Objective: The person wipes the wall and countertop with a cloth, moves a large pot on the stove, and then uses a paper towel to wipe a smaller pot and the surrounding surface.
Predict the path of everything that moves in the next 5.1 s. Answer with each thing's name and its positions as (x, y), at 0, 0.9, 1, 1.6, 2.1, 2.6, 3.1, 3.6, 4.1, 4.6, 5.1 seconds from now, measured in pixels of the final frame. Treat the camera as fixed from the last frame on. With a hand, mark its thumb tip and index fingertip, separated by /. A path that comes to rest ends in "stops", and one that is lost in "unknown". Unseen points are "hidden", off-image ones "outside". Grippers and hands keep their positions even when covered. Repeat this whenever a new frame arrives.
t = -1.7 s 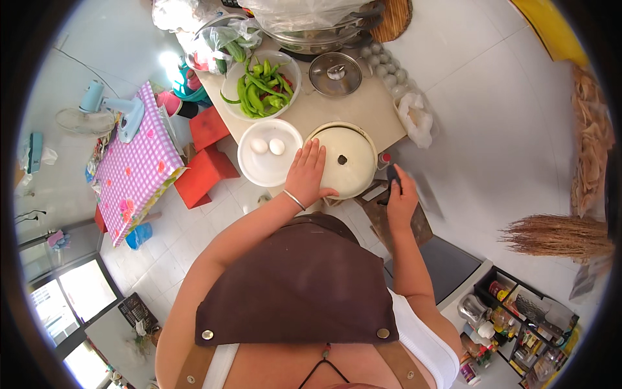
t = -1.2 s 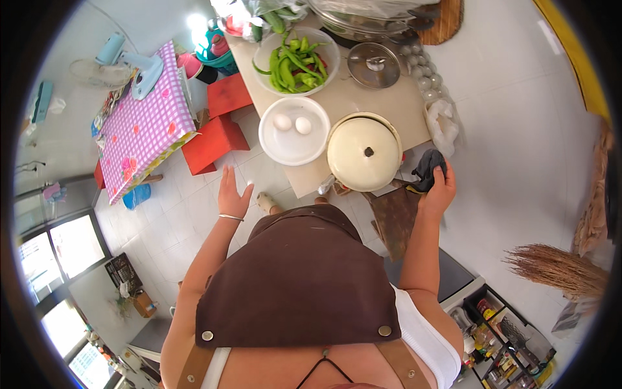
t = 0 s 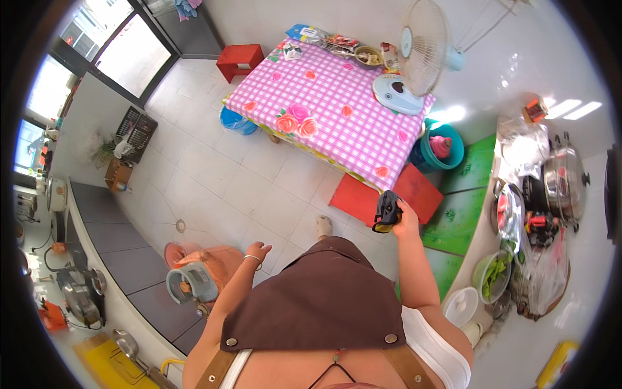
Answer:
dark gray and yellow cloth: (387, 211) (321, 123) stops
white wet wipe: hidden hidden hidden hidden hidden hidden hidden hidden hidden (319, 33) (309, 23)
blue wet wipe pack with white flip lid: (307, 35) (307, 35) (307, 35) (307, 35) (305, 31) (301, 27) stops
left hand: (270, 247)/(262, 245) (193, 168)/(192, 173) (194, 161)/(192, 165) (184, 176)/(185, 183) (191, 163)/(192, 168) (193, 155)/(195, 161) (195, 155)/(197, 160) (199, 146)/(200, 152) stops
right hand: (397, 200)/(392, 195) (313, 85)/(315, 87) (310, 76)/(312, 79) (311, 46)/(310, 47) (316, 43)/(315, 43) (320, 33)/(320, 32) (322, 44)/(323, 44) (318, 41)/(318, 43) (318, 38)/(319, 40) (326, 31)/(326, 31) (316, 18)/(317, 19)

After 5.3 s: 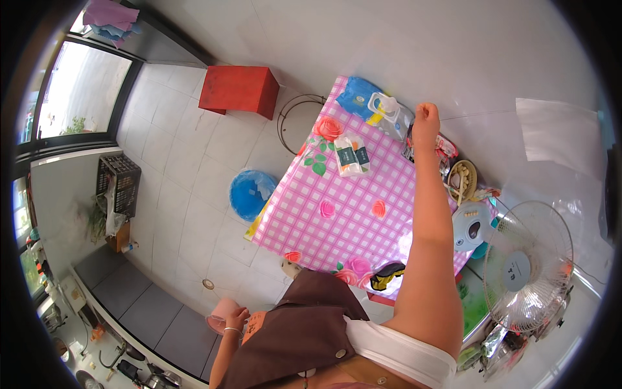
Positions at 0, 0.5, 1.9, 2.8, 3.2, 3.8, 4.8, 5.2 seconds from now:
white wet wipe: (390, 104) (391, 110) (413, 105) (408, 120) (402, 121) (404, 190) (360, 292) (358, 343)
blue wet wipe pack with white flip lid: (374, 106) (374, 106) (374, 106) (374, 106) (373, 104) (381, 111) (380, 110) (378, 125)
left hand: (245, 309)/(246, 307) (244, 307)/(245, 307) (247, 305)/(247, 303) (282, 247)/(276, 233) (370, 143)/(381, 118) (364, 127)/(367, 113) (365, 121)/(367, 109) (324, 225)/(330, 216)
right hand: (415, 107)/(418, 107) (407, 107)/(407, 102) (428, 90)/(426, 92) (432, 111)/(423, 110) (421, 121)/(413, 117) (432, 209)/(425, 202) (375, 300)/(370, 296) (371, 357)/(371, 349)

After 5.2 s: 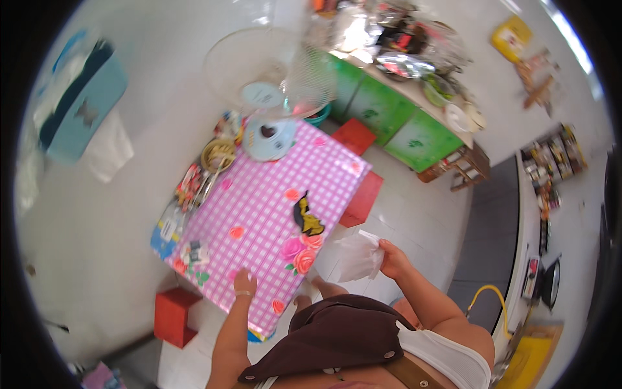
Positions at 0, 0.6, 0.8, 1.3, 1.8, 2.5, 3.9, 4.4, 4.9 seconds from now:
white wet wipe: (356, 257) (476, 220) (484, 222) (503, 188) (511, 155) (471, 110) (481, 120) (475, 116) (476, 118)
left hand: (254, 277)/(248, 271) (321, 280)/(312, 279) (346, 259)/(339, 259) (380, 203)/(373, 202) (474, 126)/(473, 120) (473, 130)/(470, 122) (475, 128)/(470, 110) (474, 126)/(469, 107) (475, 127)/(475, 112)
right hand: (381, 239)/(371, 239) (487, 223)/(481, 213) (488, 216)/(487, 210) (508, 186)/(504, 178) (513, 153)/(509, 149) (473, 120)/(472, 111) (484, 130)/(482, 123) (479, 128)/(476, 119) (478, 120)/(475, 112)

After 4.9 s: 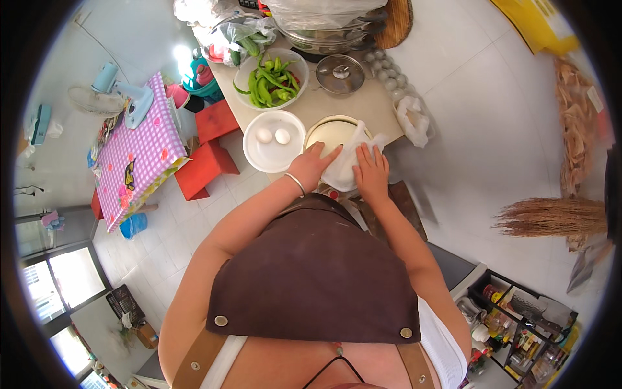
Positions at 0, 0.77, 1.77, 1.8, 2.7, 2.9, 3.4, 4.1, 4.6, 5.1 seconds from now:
white wet wipe: (351, 159) (354, 123) (328, 128) (324, 133) (297, 143) (303, 138) (313, 123) (332, 115) (368, 163) (393, 178)
left hand: (318, 174)/(338, 146) (323, 174)/(336, 151) (336, 187)/(347, 165) (336, 187)/(347, 165) (336, 187)/(346, 165) (335, 185)/(345, 162) (335, 187)/(346, 162) (335, 181)/(346, 162) (336, 172)/(347, 157) (338, 148)/(343, 145)
right hand: (355, 166)/(360, 147) (366, 121)/(365, 117) (341, 143)/(339, 141) (339, 144)/(339, 142) (319, 146)/(310, 149) (320, 140)/(310, 143) (328, 131)/(318, 131) (349, 126)/(340, 123) (376, 181)/(374, 171) (396, 187)/(400, 177)

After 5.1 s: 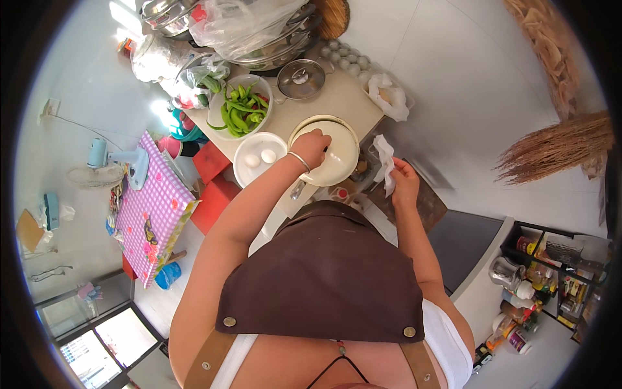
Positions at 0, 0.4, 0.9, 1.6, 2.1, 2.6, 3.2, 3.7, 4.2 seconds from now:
white wet wipe: (385, 161) (383, 166) (352, 145) (355, 150) (318, 175) (337, 166) (323, 177) (347, 160) (335, 162)
right hand: (391, 169)/(392, 158) (386, 165)/(388, 155) (350, 167)/(351, 159) (353, 161)/(353, 159) (326, 184)/(325, 183) (333, 184)/(334, 181) (326, 187)/(321, 184) (348, 163)/(345, 156) (334, 169)/(331, 151)

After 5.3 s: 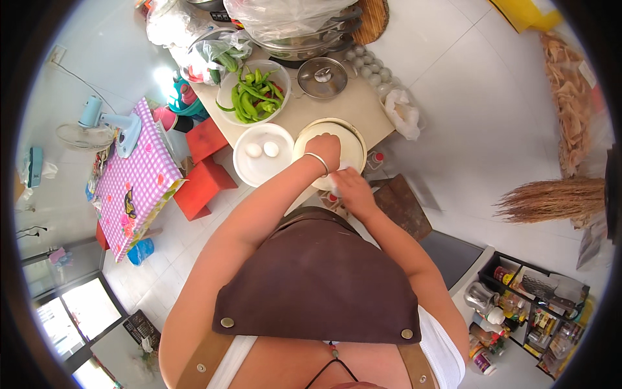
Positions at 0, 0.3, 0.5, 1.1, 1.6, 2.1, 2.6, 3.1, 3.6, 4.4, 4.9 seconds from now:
white wet wipe: (333, 184) (383, 152) (367, 156) (370, 150) (352, 126) (335, 120) (325, 121) (309, 128) (363, 138) (368, 202) (363, 196)
left hand: (333, 155)/(330, 149) (333, 157)/(329, 148) (332, 157)/(330, 149) (335, 158)/(333, 150) (333, 161)/(336, 151) (334, 161)/(335, 151) (334, 159)/(335, 150) (334, 158)/(335, 149) (338, 158)/(335, 150) (334, 151)/(328, 141) (281, 147)/(276, 152)
right hand: (344, 185)/(336, 172) (383, 157)/(382, 148) (365, 153)/(367, 152) (367, 149)/(372, 148) (353, 127)/(353, 124) (339, 121)/(337, 120) (333, 119)/(332, 118) (314, 123)/(311, 124) (366, 139)/(366, 137) (372, 197)/(375, 197) (368, 192)/(369, 191)

